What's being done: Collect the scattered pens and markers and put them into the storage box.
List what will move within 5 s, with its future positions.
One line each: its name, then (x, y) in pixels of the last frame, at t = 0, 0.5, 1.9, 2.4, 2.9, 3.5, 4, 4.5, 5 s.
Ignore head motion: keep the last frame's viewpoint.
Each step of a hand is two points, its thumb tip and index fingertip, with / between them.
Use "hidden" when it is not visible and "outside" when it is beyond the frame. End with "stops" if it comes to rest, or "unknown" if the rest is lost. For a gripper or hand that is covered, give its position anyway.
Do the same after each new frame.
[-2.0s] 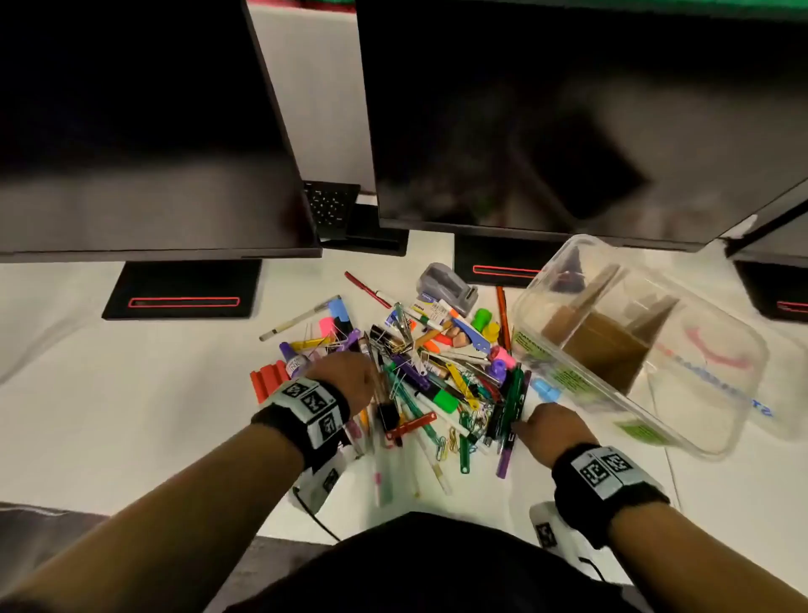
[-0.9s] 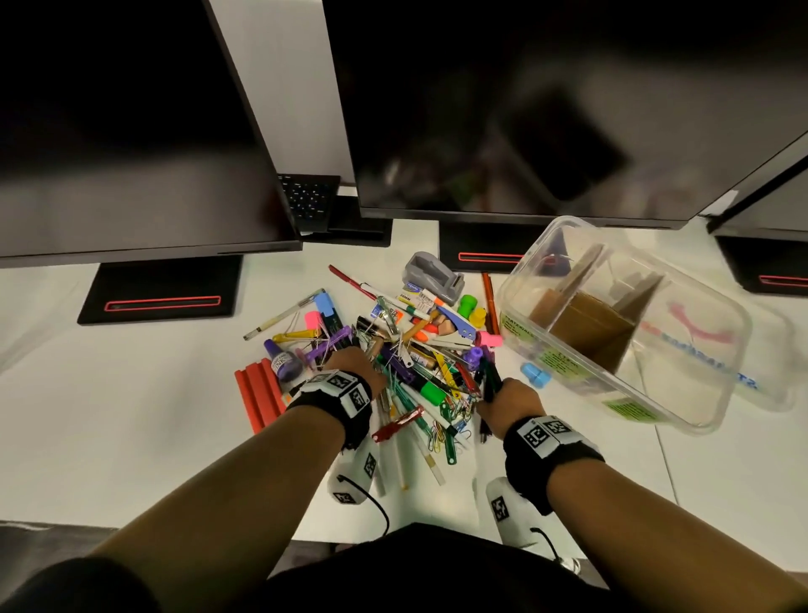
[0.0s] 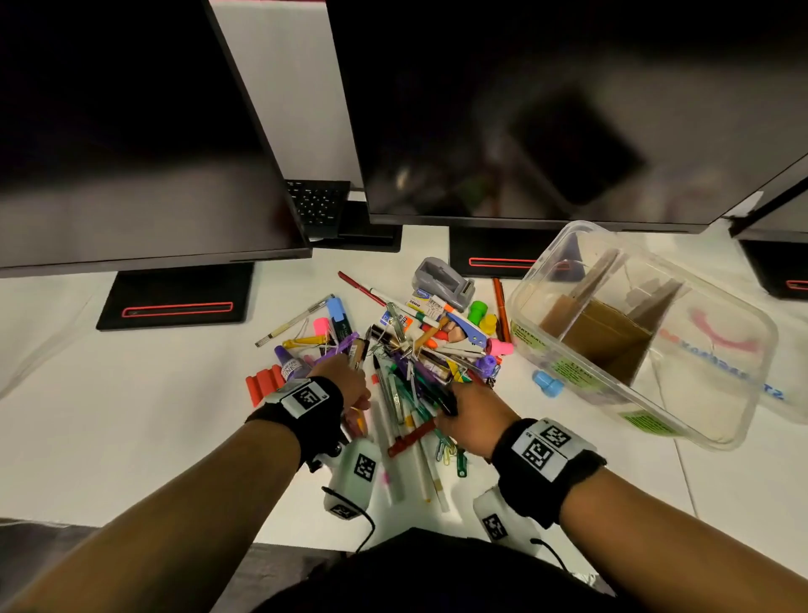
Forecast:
bunch of dark green and purple pens: (436, 391) (406, 419) (542, 307) (557, 309) stops
bunch of yellow and white pens: (357, 353) (377, 385) (511, 265) (529, 280) (546, 294) stops
bunch of white pens and markers: hidden hidden hidden hidden hidden hidden hidden (454, 370) (434, 368)
left hand: (362, 378)/(366, 384) (373, 411)/(364, 407) (534, 281)/(528, 277) (570, 273)/(564, 261) (388, 320)/(390, 310) (384, 376)/(363, 378) (383, 374)/(370, 378) (378, 359)/(376, 360) (402, 402)/(419, 396)
right hand: (434, 414)/(442, 414) (422, 440)/(438, 424) (570, 282)/(570, 289) (584, 329)/(581, 321) (462, 337)/(454, 341) (452, 406)/(453, 406) (472, 411)/(458, 392) (472, 390)/(467, 385) (441, 380)/(448, 373)

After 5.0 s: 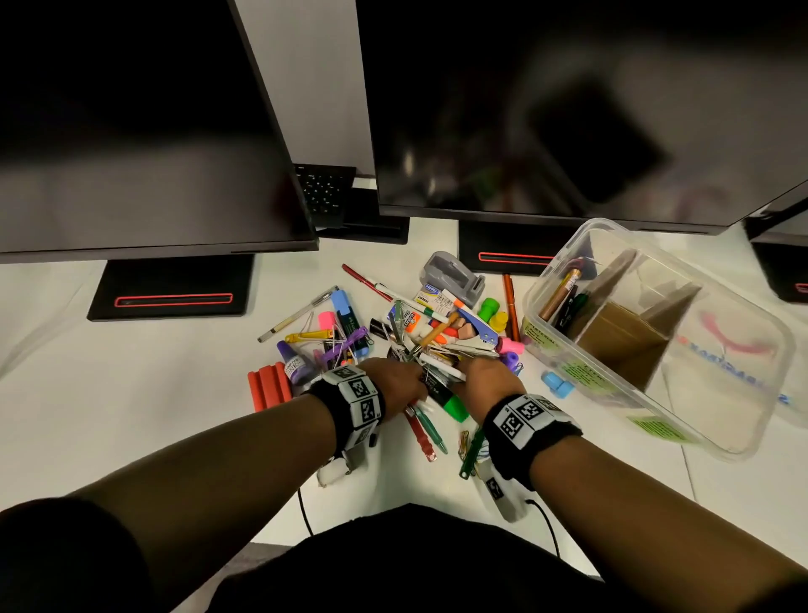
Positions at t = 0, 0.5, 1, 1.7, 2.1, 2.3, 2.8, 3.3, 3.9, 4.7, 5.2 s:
bunch of white pens and markers: (443, 367) (441, 365) (479, 357) (453, 360) (485, 352) (483, 351) (457, 350) (448, 361) (455, 380) (396, 292) (393, 301)
green highlighter bunched with pens: (446, 398) (446, 398) (446, 398) (453, 406) (453, 413) (454, 408) (404, 359) (404, 312) (410, 320) (302, 290) (310, 293)
left hand: (410, 402)/(427, 395) (414, 404)/(427, 399) (414, 353)/(414, 342) (416, 400)/(441, 396) (438, 401)/(444, 385) (433, 398)/(447, 381) (399, 370)/(399, 344) (406, 336)/(401, 330) (417, 343)/(398, 334) (294, 309)/(292, 300) (301, 313)/(297, 310)
right hand: (451, 380)/(457, 372) (447, 381)/(453, 374) (483, 372)/(484, 374) (449, 381)/(458, 383) (476, 372)/(499, 386) (479, 385)/(488, 373) (465, 368)/(466, 366) (460, 382)/(457, 378) (472, 399)/(470, 390) (421, 309)/(413, 297) (415, 312)/(412, 303)

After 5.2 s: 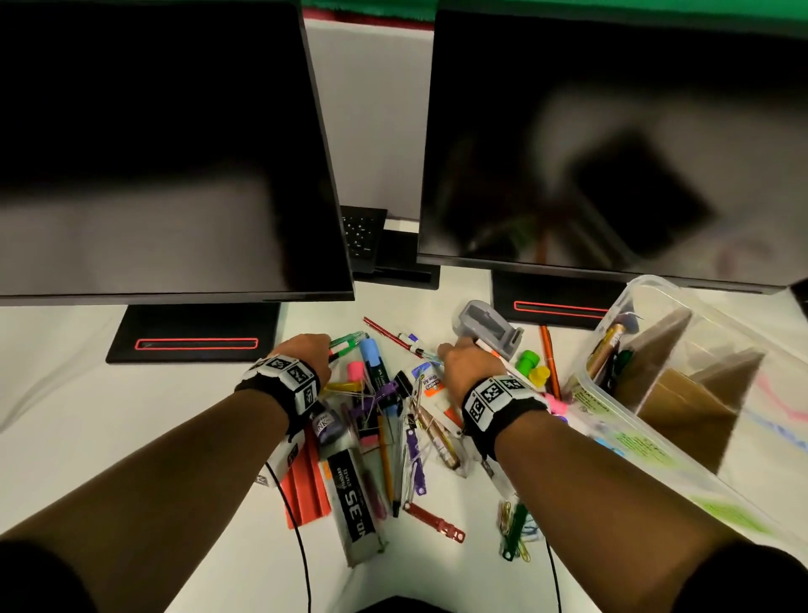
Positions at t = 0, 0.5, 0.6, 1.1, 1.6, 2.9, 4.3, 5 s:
bunch of white pens and markers: (427, 353) (487, 327) (519, 319) (600, 342) hidden (654, 366) stops
green highlighter bunched with pens: (343, 345) (396, 330) (425, 332) (562, 323) (619, 346) (666, 376) stops
bunch of orange pens and markers: (549, 359) (549, 359) (549, 359) (549, 359) (549, 359) (549, 359) (542, 353) (494, 346)
bunch of yellow pencils and pens: hidden hidden hidden hidden hidden (491, 376) (418, 353) (439, 349)
clear plastic storage box: (701, 404) (701, 404) (701, 404) (701, 404) (701, 404) (758, 422) (738, 427) (738, 427)
left hand: (328, 362)/(324, 358) (389, 349)/(375, 342) (422, 354)/(408, 343) (577, 357)/(565, 359) (662, 363)/(635, 323) (497, 396)/(483, 375) (399, 358)/(400, 342) (415, 356)/(431, 339)
right hand: (450, 365)/(445, 354) (483, 351)/(486, 354) (514, 346)/(515, 350) (637, 332)/(630, 339) (675, 449)/(658, 437) (667, 413)/(660, 389) (549, 388)/(554, 374) (506, 367)/(504, 358)

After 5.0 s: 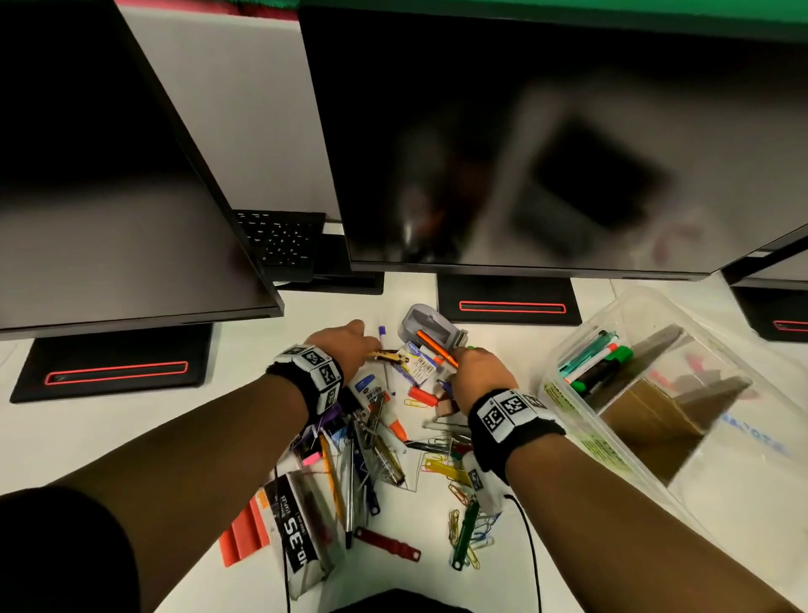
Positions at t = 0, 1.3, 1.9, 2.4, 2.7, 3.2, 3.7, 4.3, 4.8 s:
bunch of orange pens and markers: (438, 350) (376, 430) (422, 421) (443, 423) (442, 408) (430, 402) (457, 369) (482, 360) (462, 393)
bunch of yellow pencils and pens: (385, 356) (329, 368) (363, 421) (354, 396) (347, 380) (372, 374) (409, 366) (393, 391) (372, 423)
left hand: (359, 367)/(377, 346) (311, 388)/(307, 379) (340, 436)/(338, 393) (361, 423)/(336, 430) (351, 401)/(344, 411) (385, 400)/(371, 401) (421, 409)/(412, 366) (397, 426)/(378, 423) (355, 459)/(343, 461)
right hand: (451, 371)/(450, 361) (382, 465)/(396, 446) (426, 475)/(440, 477) (458, 487)/(463, 488) (448, 468)/(442, 461) (426, 457)/(425, 447) (422, 409)/(425, 399) (456, 400)/(459, 399) (449, 437)/(464, 440)

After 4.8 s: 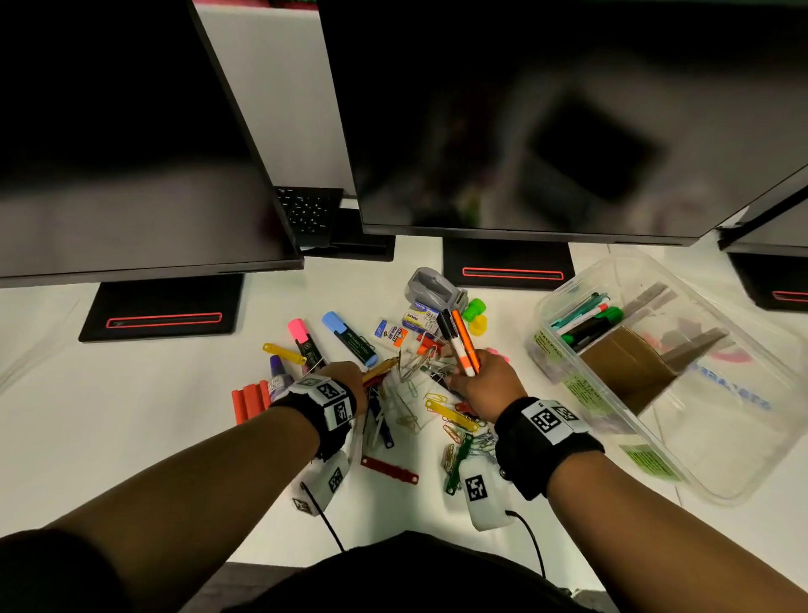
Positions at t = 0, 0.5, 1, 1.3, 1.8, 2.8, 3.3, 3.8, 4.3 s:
bunch of orange pens and markers: (460, 343) (473, 340) (587, 291) (584, 309) stops
bunch of yellow pencils and pens: (379, 369) (381, 350) (395, 335) (463, 286) (606, 259) (602, 315) stops
green pen and orange-capped marker bunch: hidden hidden hidden hidden hidden hidden (452, 389) (483, 362) (453, 370)
left hand: (363, 398)/(352, 398) (365, 372)/(350, 367) (387, 353)/(368, 360) (458, 314)/(445, 339) (611, 292)/(592, 293) (441, 347)/(449, 345) (360, 388)/(371, 385) (371, 417)/(383, 402) (301, 370)/(308, 343)
right hand: (445, 376)/(457, 376) (455, 374)/(464, 374) (557, 303)/(566, 293) (589, 294)/(589, 297) (591, 388)/(586, 386) (545, 395)/(526, 385) (481, 416)/(471, 397) (469, 393)/(476, 399) (476, 392)/(472, 352)

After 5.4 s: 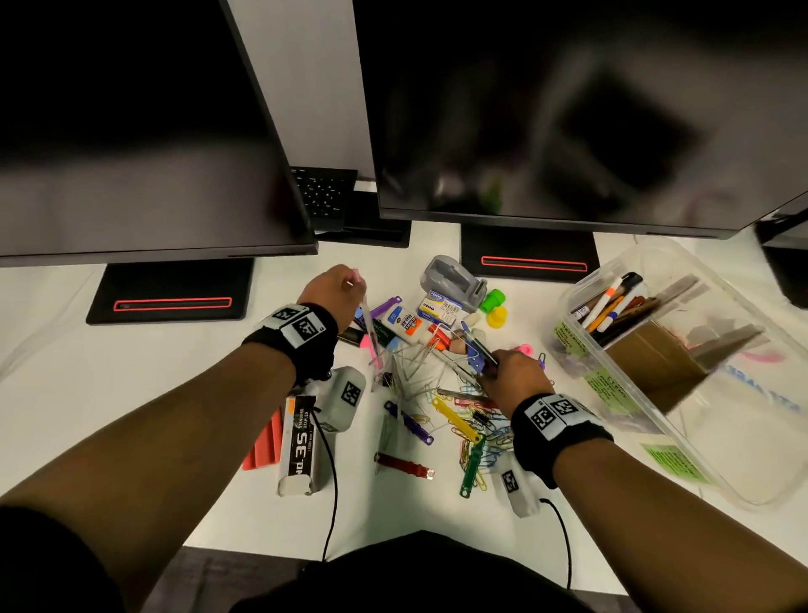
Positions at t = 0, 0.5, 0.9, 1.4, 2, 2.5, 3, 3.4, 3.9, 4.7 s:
green pen and orange-capped marker bunch: (481, 350) (509, 335) (507, 331) (514, 364) (533, 373) (535, 325) (653, 342) (679, 332) (673, 280) (654, 288)
pink highlighter: (356, 336) (356, 336) (352, 344) (359, 314) (359, 337) (369, 314) (462, 260) (558, 262) (572, 268) (604, 316)
blue highlighter: (377, 327) (377, 327) (377, 327) (382, 333) (382, 350) (399, 312) (498, 272) (622, 283) (659, 288) hidden
left hand: (359, 276)/(356, 287) (344, 284)/(361, 282) (346, 342)/(350, 329) (349, 317)/(358, 299) (351, 355)/(343, 340) (364, 331)/(346, 333) (471, 286)/(456, 296) (561, 283)/(560, 287) (580, 292)/(578, 297) (584, 269)/(615, 273)
right hand: (481, 374)/(489, 372) (512, 363)/(527, 371) (518, 362)/(509, 361) (520, 385)/(523, 394) (541, 402)/(536, 385) (526, 356)/(511, 350) (635, 338)/(635, 332) (671, 317)/(660, 323) (667, 271)/(655, 275) (654, 305)/(644, 286)

